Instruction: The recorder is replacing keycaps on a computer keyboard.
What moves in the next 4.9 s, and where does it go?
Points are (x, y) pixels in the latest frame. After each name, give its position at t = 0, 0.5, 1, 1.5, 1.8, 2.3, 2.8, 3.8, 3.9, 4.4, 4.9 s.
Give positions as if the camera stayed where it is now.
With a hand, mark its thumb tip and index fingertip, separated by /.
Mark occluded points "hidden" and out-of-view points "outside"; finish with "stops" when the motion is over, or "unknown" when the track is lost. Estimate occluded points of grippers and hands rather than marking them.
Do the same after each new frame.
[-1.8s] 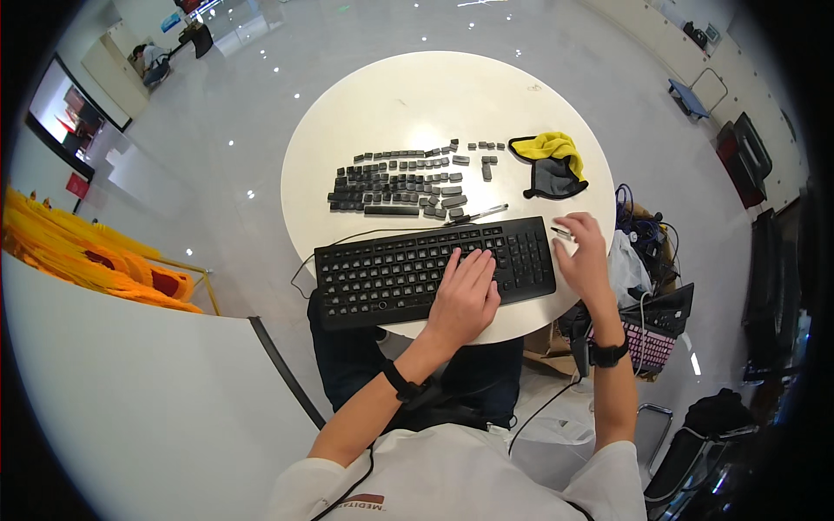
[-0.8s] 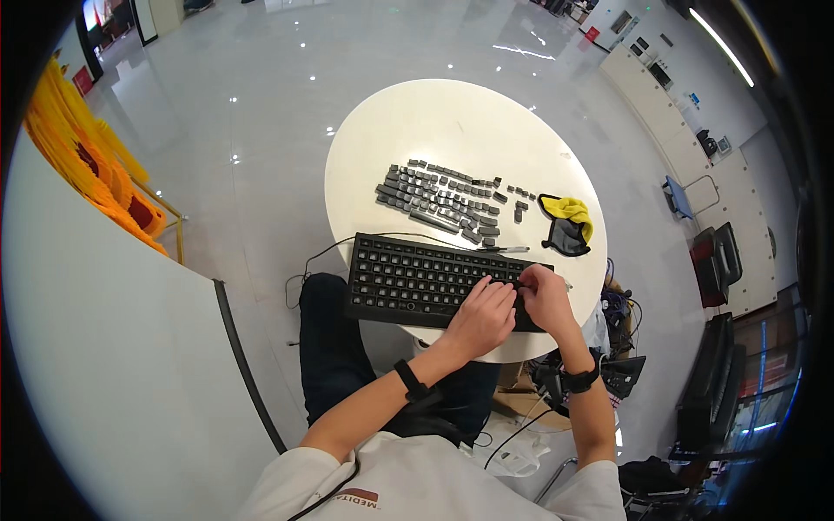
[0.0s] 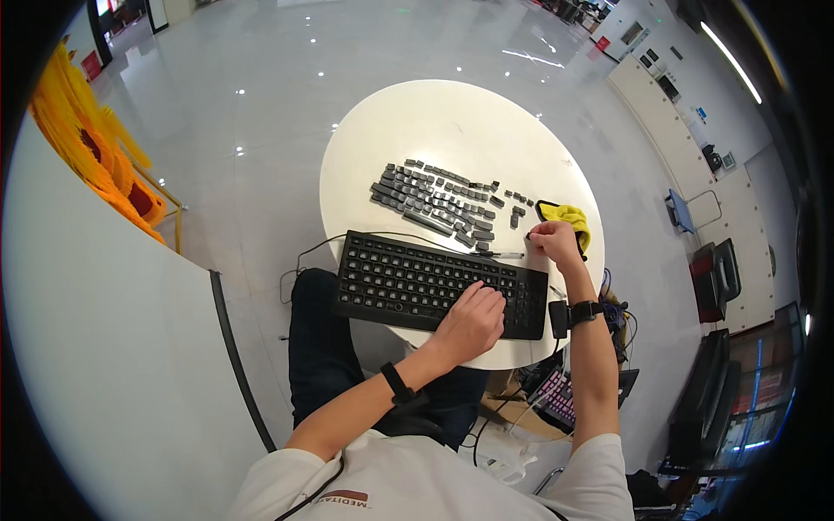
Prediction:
black keycap: (529, 236) (523, 220) stops
black keycap: hidden hidden hidden hidden hidden (508, 290) (531, 265) (522, 227) stops
left hand: (499, 318)/(503, 300) (497, 320)/(502, 302) (495, 320)/(501, 302) (494, 318)/(500, 302) (494, 319)/(500, 302) (494, 322)/(501, 303) (495, 320)/(501, 303) (494, 321)/(501, 305) (493, 321)/(500, 304) (489, 318)/(497, 306) (483, 314)/(490, 304)
right hand: (530, 234)/(531, 234) (524, 221)/(530, 220) (525, 280)/(527, 269) (514, 312)/(514, 299) (516, 312)/(518, 305) (514, 311)/(516, 300) (534, 274)/(536, 265) (525, 233)/(525, 226) (524, 231)/(524, 224) (559, 283)/(562, 276) (554, 299)/(560, 295)

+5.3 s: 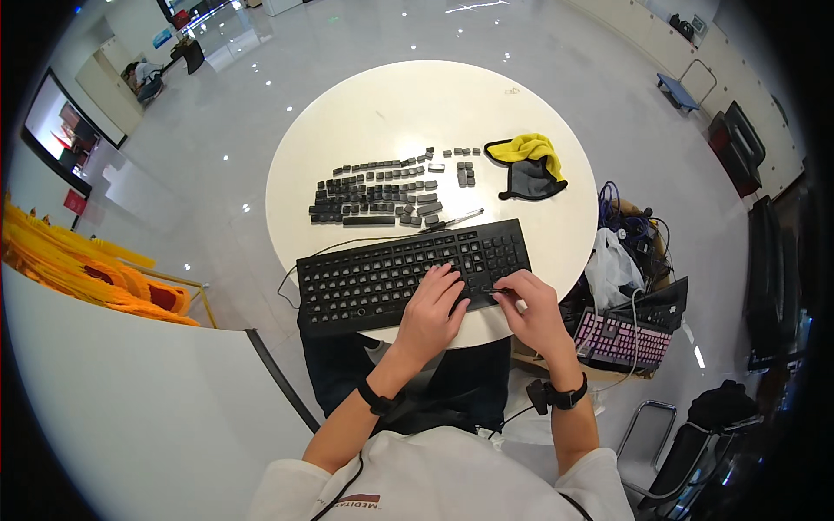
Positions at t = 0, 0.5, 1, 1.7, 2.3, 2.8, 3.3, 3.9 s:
small metal prying tool: (509, 298) (488, 301) (471, 291) (470, 296) (483, 290) hidden hidden hidden
left hand: (464, 301)/(461, 282) (465, 302)/(462, 291) (467, 299)/(464, 289) (463, 304)/(462, 290) (463, 308)/(463, 291) (459, 308)/(461, 293) (460, 314)/(462, 296) (468, 320)/(471, 286)
right hand: (500, 295)/(501, 286) (485, 299)/(484, 289) (479, 290)/(480, 282) (473, 294)/(472, 284) (483, 289)/(484, 284) (476, 293)/(479, 285) (477, 291)/(478, 285) (485, 278)/(488, 273)

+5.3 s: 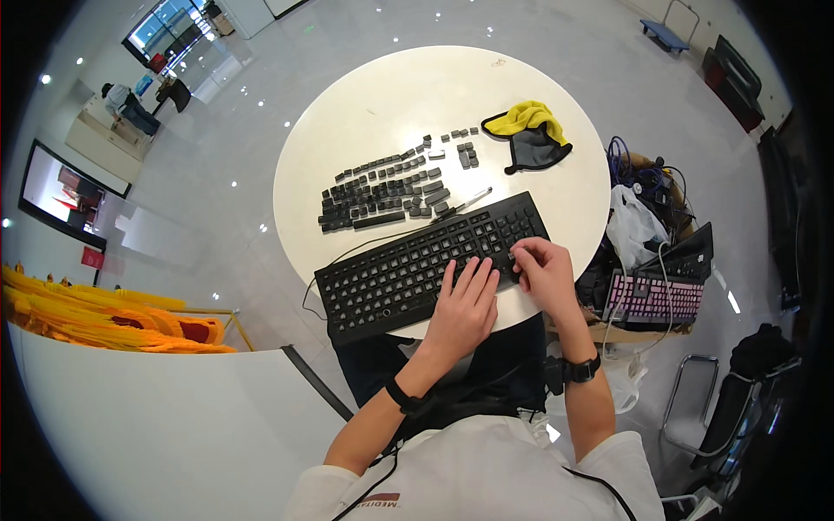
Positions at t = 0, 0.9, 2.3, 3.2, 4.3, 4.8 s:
small metal prying tool: (513, 257) (500, 270) (518, 264) (519, 263) (540, 253) (557, 230)
right hand: (514, 251)/(510, 253) (505, 270)/(505, 262) (519, 263)/(521, 257) (522, 260)/(522, 256) (535, 253)/(532, 249) (560, 234)/(564, 218)

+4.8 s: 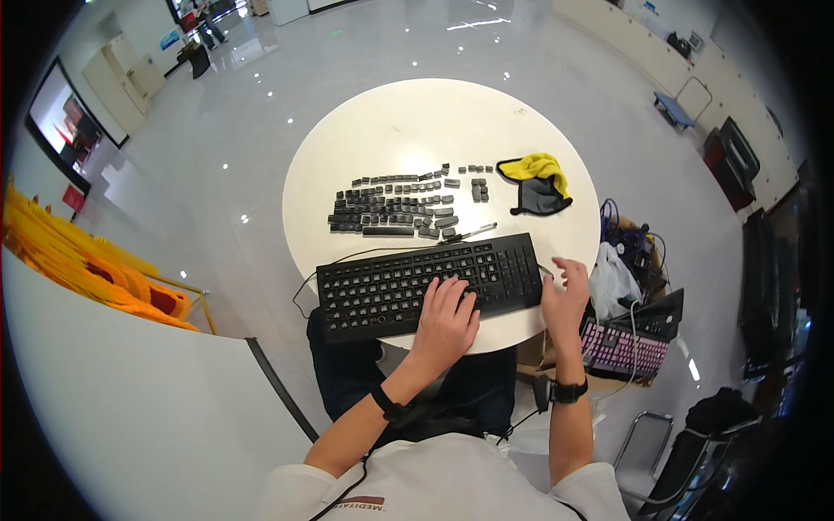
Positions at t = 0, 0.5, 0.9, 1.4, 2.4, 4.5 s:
black keycap: hidden (489, 295) (493, 289) (518, 231) (491, 191) (491, 191)
right hand: (547, 277)/(553, 263) (493, 293)/(499, 287) (497, 285)/(504, 285) (522, 227)/(526, 230) (514, 315)/(515, 287) (501, 269)/(504, 259)

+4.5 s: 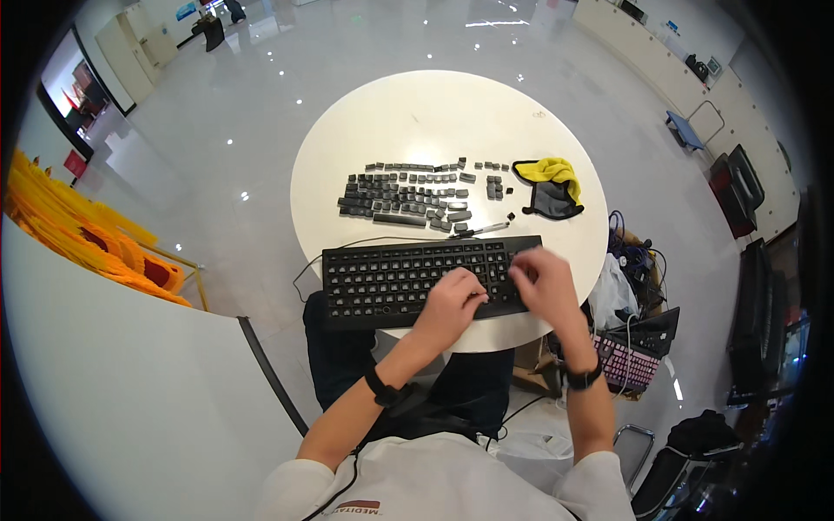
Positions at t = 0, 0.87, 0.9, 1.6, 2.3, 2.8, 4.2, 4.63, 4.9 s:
black keyboard: (434, 283) (434, 283) (434, 283) (434, 283) (434, 283) (436, 284) (417, 295) stops
small metal prying tool: (555, 277) (555, 277) (555, 277) (557, 276) (558, 275) (550, 282) (511, 269) hidden hidden
black keycap: hidden (493, 317) (494, 318) (520, 207) stops
left hand: (482, 297)/(478, 292) (499, 316)/(502, 308) (502, 318)/(504, 309) (471, 307)/(452, 261) (487, 296)/(454, 257) (480, 290)/(450, 255) (502, 319)/(497, 278) stops
right hand: (511, 270)/(515, 260) (511, 298)/(500, 298) (512, 298)/(500, 298) (522, 200)/(523, 201) (556, 282)/(560, 274) (554, 282)/(552, 281) (515, 268)/(513, 260) (510, 283)/(502, 262) (509, 273)/(505, 257)

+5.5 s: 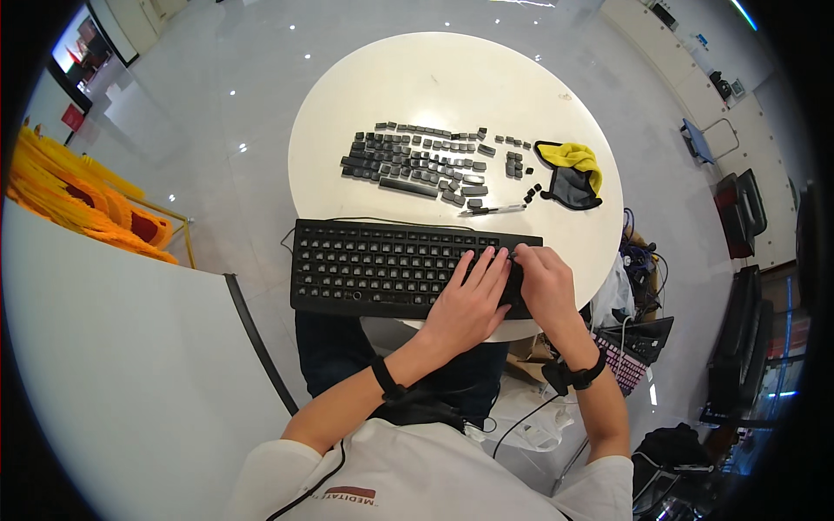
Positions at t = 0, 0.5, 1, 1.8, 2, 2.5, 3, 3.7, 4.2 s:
small metal prying tool: hidden (514, 252) (520, 253) (530, 254) (528, 256) (524, 258) (538, 258) (533, 256) (543, 258)
right hand: (523, 261)/(517, 247) (521, 253)/(518, 243) (519, 261)/(516, 253) (536, 254)/(535, 246) (534, 257)/(533, 248) (529, 256)/(527, 251) (542, 256)/(541, 251) (537, 254)/(536, 247) (549, 258)/(549, 250)

